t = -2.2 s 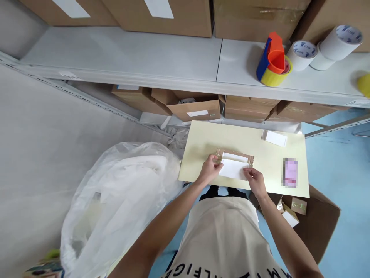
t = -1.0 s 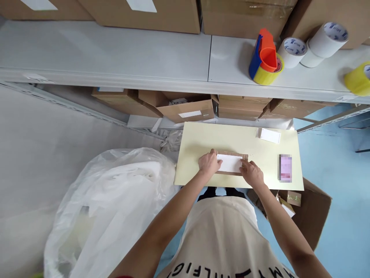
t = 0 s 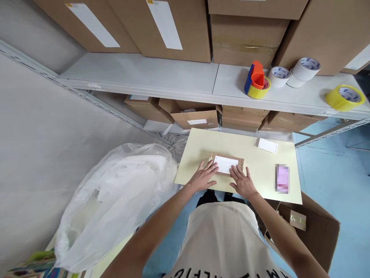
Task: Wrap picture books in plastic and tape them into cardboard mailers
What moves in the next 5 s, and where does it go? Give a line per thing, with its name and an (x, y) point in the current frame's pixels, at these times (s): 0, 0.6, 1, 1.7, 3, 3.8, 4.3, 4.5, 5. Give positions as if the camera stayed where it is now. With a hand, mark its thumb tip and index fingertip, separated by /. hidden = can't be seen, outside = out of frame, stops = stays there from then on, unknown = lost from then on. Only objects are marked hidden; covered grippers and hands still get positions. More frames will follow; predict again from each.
taped cardboard mailer: (226, 164) (225, 166) (229, 175) (331, 256) hidden hidden hidden hidden hidden
white shipping label: (226, 164) (226, 166) (231, 175) (322, 247) hidden hidden hidden hidden hidden
left hand: (216, 181)/(221, 169) (215, 167)/(208, 156) (220, 171)/(218, 164) (314, 233)/(305, 221) (194, 187)/(194, 179) outside outside outside outside
right hand: (231, 181)/(229, 169) (238, 171)/(247, 165) (242, 181)/(249, 178) outside/(322, 272) (212, 178)/(215, 172) outside outside outside outside

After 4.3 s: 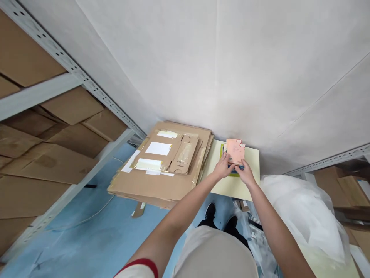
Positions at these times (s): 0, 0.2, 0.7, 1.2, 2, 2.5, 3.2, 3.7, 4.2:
small pink picture book: (235, 151) (235, 151) (234, 162) (245, 172) outside outside outside outside outside
left hand: (235, 166)/(231, 155) (234, 167)/(231, 156) (230, 170)/(228, 166) (247, 179)/(246, 171) outside outside outside outside outside
right hand: (235, 166)/(238, 159) (234, 167)/(236, 162) (238, 171)/(238, 168) (248, 181)/(246, 179) outside outside outside outside outside

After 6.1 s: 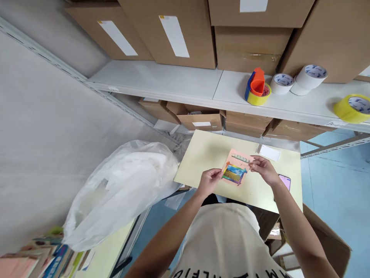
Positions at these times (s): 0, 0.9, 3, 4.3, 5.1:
small pink picture book: (236, 168) (203, 154) (199, 142) stops
orange and blue tape dispenser: (257, 87) hidden (260, 94) (257, 172) (257, 172)
left hand: (224, 173)/(224, 174) (196, 162)/(198, 156) (254, 100)/(252, 96) (256, 184)/(252, 175) (232, 189)/(229, 183)
right hand: (249, 165)/(247, 159) (206, 158)/(208, 156) unknown

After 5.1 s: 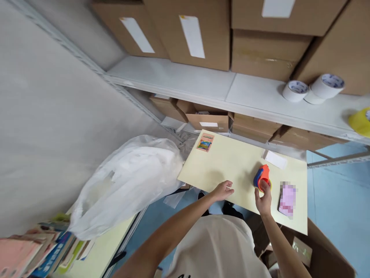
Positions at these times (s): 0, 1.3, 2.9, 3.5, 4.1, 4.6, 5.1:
translucent white plastic wrap sheet: hidden (55, 180) (216, 171) (223, 174) (214, 175) (214, 172) (214, 172)
left hand: (236, 193)/(233, 186) (83, 180)/(71, 155) (178, 159)/(184, 153) (212, 179)/(216, 168) (190, 190)/(196, 172) (200, 153)/(197, 147) (199, 151)/(199, 147)
right hand: (257, 188)/(261, 182) (110, 168)/(105, 170) unknown

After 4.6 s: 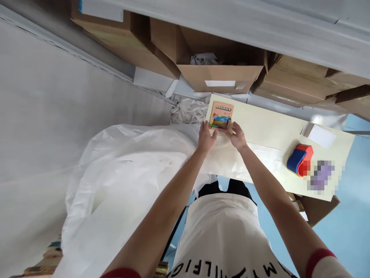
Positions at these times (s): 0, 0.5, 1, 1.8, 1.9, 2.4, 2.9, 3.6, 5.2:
small pink picture book: (221, 117) (218, 117) (257, 149) (263, 163) (263, 164) (276, 166) (262, 163) (270, 162) (243, 154)
translucent white plastic wrap sheet: (243, 161) (243, 161) (243, 161) (239, 156) (240, 157) (254, 156) (252, 158) (259, 158) (243, 154)
left hand: (217, 132)/(210, 122) (213, 127)/(212, 122) (246, 155)/(244, 146) (256, 174)/(257, 158) (257, 174)/(257, 158) (270, 176)/(270, 164) unknown
right hand: (224, 132)/(231, 121) (221, 129)/(226, 118) (264, 154)/(264, 147) (269, 169)/(279, 164) (268, 168)/(276, 164) (279, 171)/(278, 170) (273, 165)/(257, 159) (273, 167)/(274, 164) (240, 169)/(243, 158)

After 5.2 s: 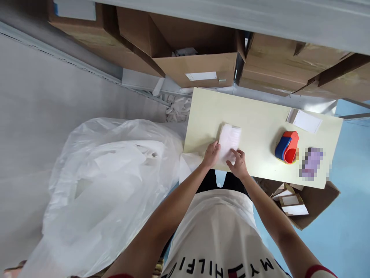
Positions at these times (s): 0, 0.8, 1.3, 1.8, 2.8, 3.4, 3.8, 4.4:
small pink picture book: (228, 144) (199, 109) (201, 112) (201, 112) hidden hidden hidden hidden
translucent white plastic wrap sheet: (228, 144) (199, 109) (201, 112) (201, 112) hidden hidden hidden hidden
left hand: (218, 143)/(218, 141) (195, 121)/(194, 115) (192, 141)/(194, 138) (192, 187)/(191, 180) outside outside unknown
right hand: (227, 160)/(230, 149) (209, 129)/(205, 116) (212, 145)/(211, 132) (211, 175)/(207, 166) outside outside outside outside

